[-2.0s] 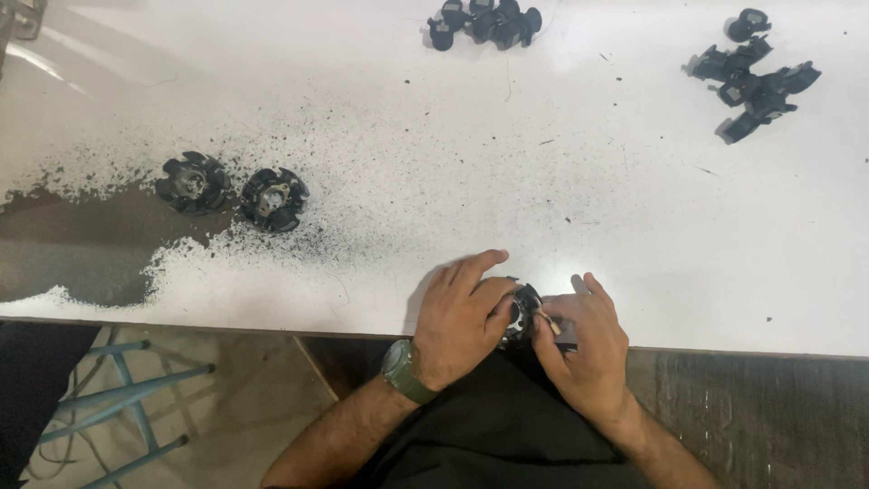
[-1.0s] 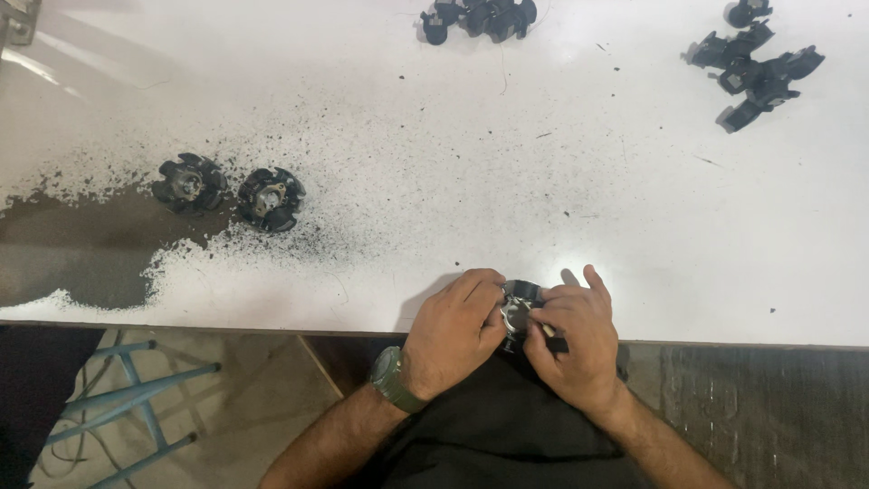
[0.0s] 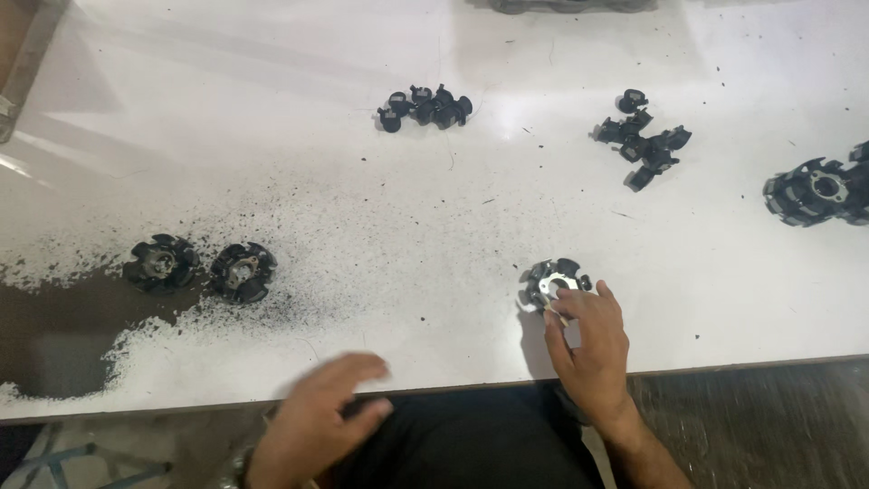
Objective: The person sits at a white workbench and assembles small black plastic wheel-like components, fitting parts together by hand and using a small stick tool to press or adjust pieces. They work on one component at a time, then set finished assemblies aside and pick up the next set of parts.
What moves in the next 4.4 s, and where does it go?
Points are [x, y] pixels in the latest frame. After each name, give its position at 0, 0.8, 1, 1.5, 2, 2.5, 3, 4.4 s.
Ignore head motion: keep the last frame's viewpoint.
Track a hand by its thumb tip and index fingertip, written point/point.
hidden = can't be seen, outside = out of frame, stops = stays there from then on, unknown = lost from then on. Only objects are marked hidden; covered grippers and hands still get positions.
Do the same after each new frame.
black wheel-like stator with metal hub: [555, 288] [601, 265] stops
black wheel-like stator with metal hub: [242, 272] [346, 310] [388, 326] [441, 342] [455, 351] [453, 358] [459, 356] [462, 354]
small blade tool with pale handle: [557, 314] [591, 291] [585, 298] [590, 298] [510, 343] [497, 344] [494, 362] [494, 363]
left hand: [383, 406]/[380, 374] [379, 331]/[307, 260] [391, 373]/[367, 263] [462, 350]/[439, 288] [476, 362]/[452, 326] [436, 351]/[427, 330] [460, 358]/[454, 344] [458, 354]/[454, 349]
right hand: [548, 315]/[554, 304] [587, 295]/[598, 286] [583, 304]/[592, 296] [589, 303]/[597, 296] [512, 352]/[519, 339] [487, 345]/[488, 334] [487, 365]/[489, 350] [485, 363]/[488, 350]

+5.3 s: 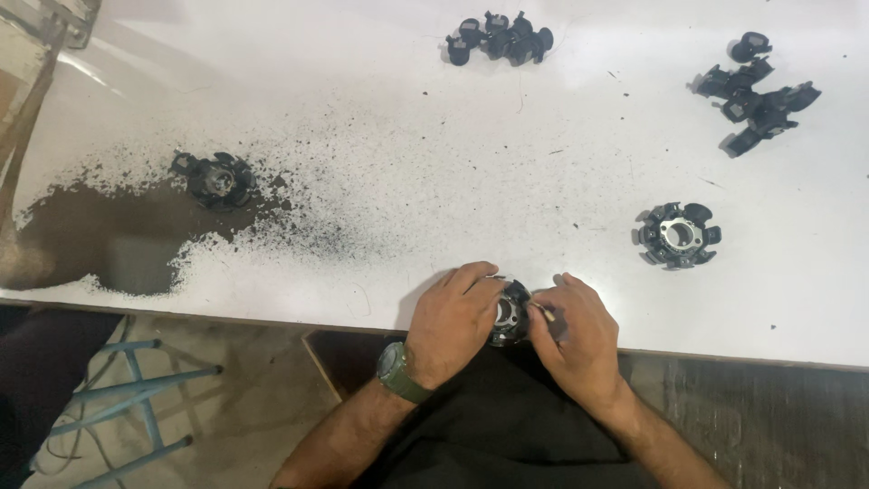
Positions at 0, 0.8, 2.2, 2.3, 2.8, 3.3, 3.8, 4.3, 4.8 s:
black wheel-like stator with metal hub: [504, 311] [510, 314] [562, 289] [617, 269] [646, 251] stops
black wheel-like stator with metal hub: [220, 182] [220, 182] [220, 182] [220, 182] [311, 197] [417, 231] [509, 307] [502, 308] [513, 307]
small blade tool with pale handle: [546, 312] [542, 307] [599, 299] [646, 269] [678, 249] [439, 374] [596, 299] [548, 309] [552, 322]
left hand: [497, 300]/[500, 280] [503, 307]/[504, 290] [450, 299]/[445, 287] [367, 243]/[340, 222] [337, 234]/[247, 155] [440, 273]/[418, 181] [479, 340]/[531, 274] [490, 298]/[483, 289] [515, 312]/[509, 293]
right hand: [534, 308]/[539, 299] [527, 307]/[532, 295] [578, 289]/[587, 281] [628, 264]/[642, 264] [671, 254]/[686, 258] [439, 381]/[438, 369] [594, 306]/[603, 291] [535, 308]/[542, 296] [546, 326]/[558, 314]

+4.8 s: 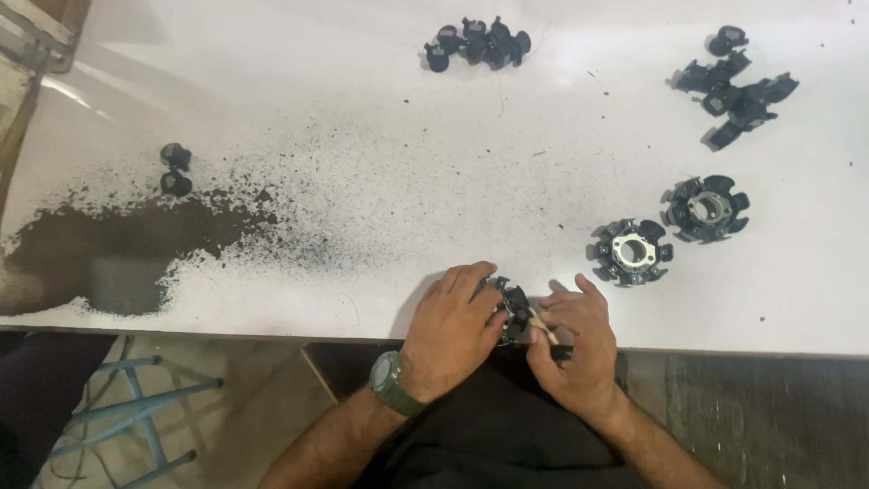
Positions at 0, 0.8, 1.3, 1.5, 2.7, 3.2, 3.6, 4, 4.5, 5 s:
small blade tool with pale handle: [540, 325] [532, 330] [532, 325] [536, 326] [543, 325] [536, 314] [537, 328] [529, 334] [525, 336] [553, 305]
left hand: [504, 317]/[497, 297] [495, 314]/[491, 304] [503, 311]/[496, 306] [499, 312]/[492, 307] [473, 295]/[462, 277] [489, 304]/[487, 295] [491, 301]/[488, 286] [488, 312]/[486, 299] [486, 318]/[482, 308] [469, 280]/[428, 237]
right hand: [535, 329]/[545, 316] [521, 325]/[525, 312] [524, 322]/[529, 312] [527, 325]/[532, 313] [531, 320]/[538, 312] [523, 313]/[529, 301] [522, 322]/[529, 314] [515, 327]/[520, 319] [512, 329]/[517, 321] [550, 310]/[562, 302]

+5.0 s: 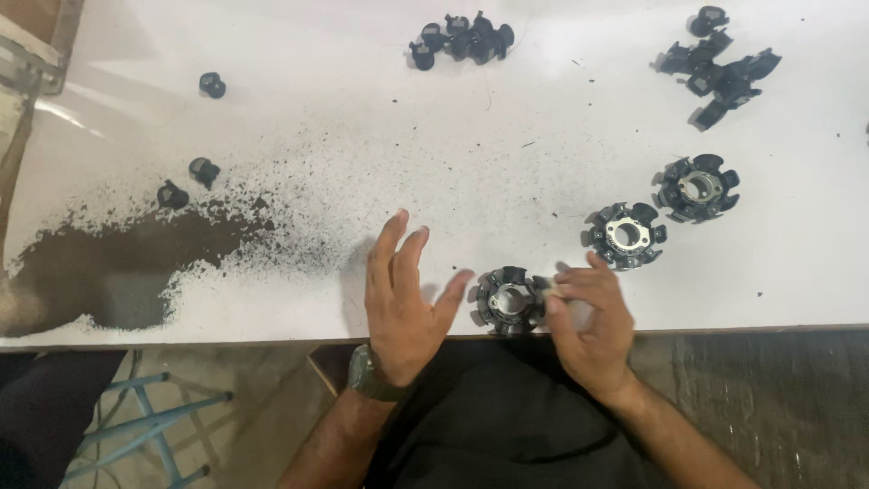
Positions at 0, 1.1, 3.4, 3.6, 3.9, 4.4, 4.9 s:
black wheel-like stator with metal hub: [511, 300] [764, 185] hidden hidden hidden hidden hidden
small blade tool with pale handle: [551, 292] [849, 311] hidden hidden [729, 249] [734, 245] [597, 268]
left hand: [466, 273]/[423, 232] [757, 230]/[813, 151] [250, 24]/[211, 3] [327, 72]/[300, 48] [495, 249]/[489, 200] [436, 251]/[413, 233] [450, 263]/[437, 246]
right hand: [549, 297]/[560, 289] [857, 304]/outside unknown

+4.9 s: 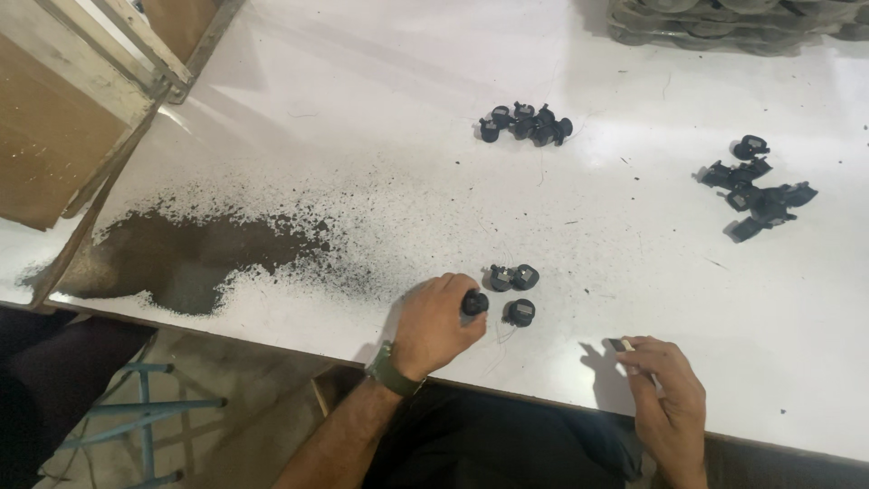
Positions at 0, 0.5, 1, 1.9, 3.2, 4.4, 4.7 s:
small blade tool with pale handle: [621, 349] [561, 348] [565, 352] [552, 391] [545, 389] [558, 349] [563, 356]
small black plastic bobbin: [474, 303] [534, 358] [541, 360] stops
left hand: [481, 315]/[471, 297] [545, 380]/[529, 345] [526, 380]/[530, 366] [524, 372]/[525, 361] [526, 374]/[525, 364] [538, 361]/[531, 353] [520, 373]/[520, 360]
right hand: [636, 365]/[622, 356] [544, 401]/[557, 357] [540, 380]/[560, 361] [546, 394]/[558, 385] [543, 399]/[550, 393] [540, 382]/[553, 357] [541, 386]/[556, 366]

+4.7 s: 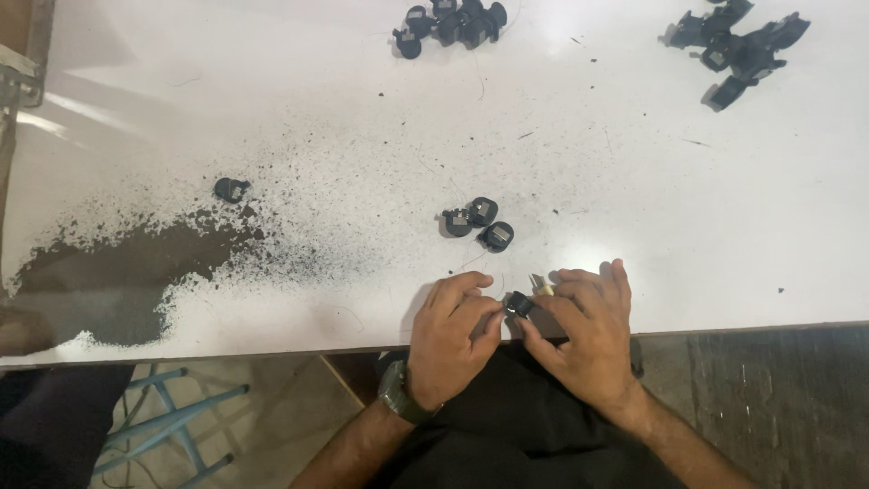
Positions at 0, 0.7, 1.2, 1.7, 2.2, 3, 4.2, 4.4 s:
small blade tool with pale handle: [542, 288] [542, 291] [530, 325] [526, 321] [562, 290] [544, 278] [542, 328] [539, 327]
small black plastic bobbin: [517, 304] [516, 310] [519, 311] [522, 309] [630, 209] stops
small black plastic bobbin: [497, 236] [497, 236] [497, 236] [497, 236] [501, 236] [525, 303] stops
left hand: [499, 319]/[495, 306] [495, 313]/[492, 307] [498, 322]/[491, 316] [502, 326]/[498, 319] [508, 263]/[488, 231] [521, 324]/[518, 279] [510, 315]/[508, 305] [514, 319]/[511, 313]
right hand: [525, 324]/[536, 301] [525, 333]/[535, 307] [528, 340]/[533, 329] [529, 339]/[530, 327] [582, 296]/[573, 286] [527, 320]/[539, 286] [537, 330]/[544, 316] [533, 330]/[539, 317]

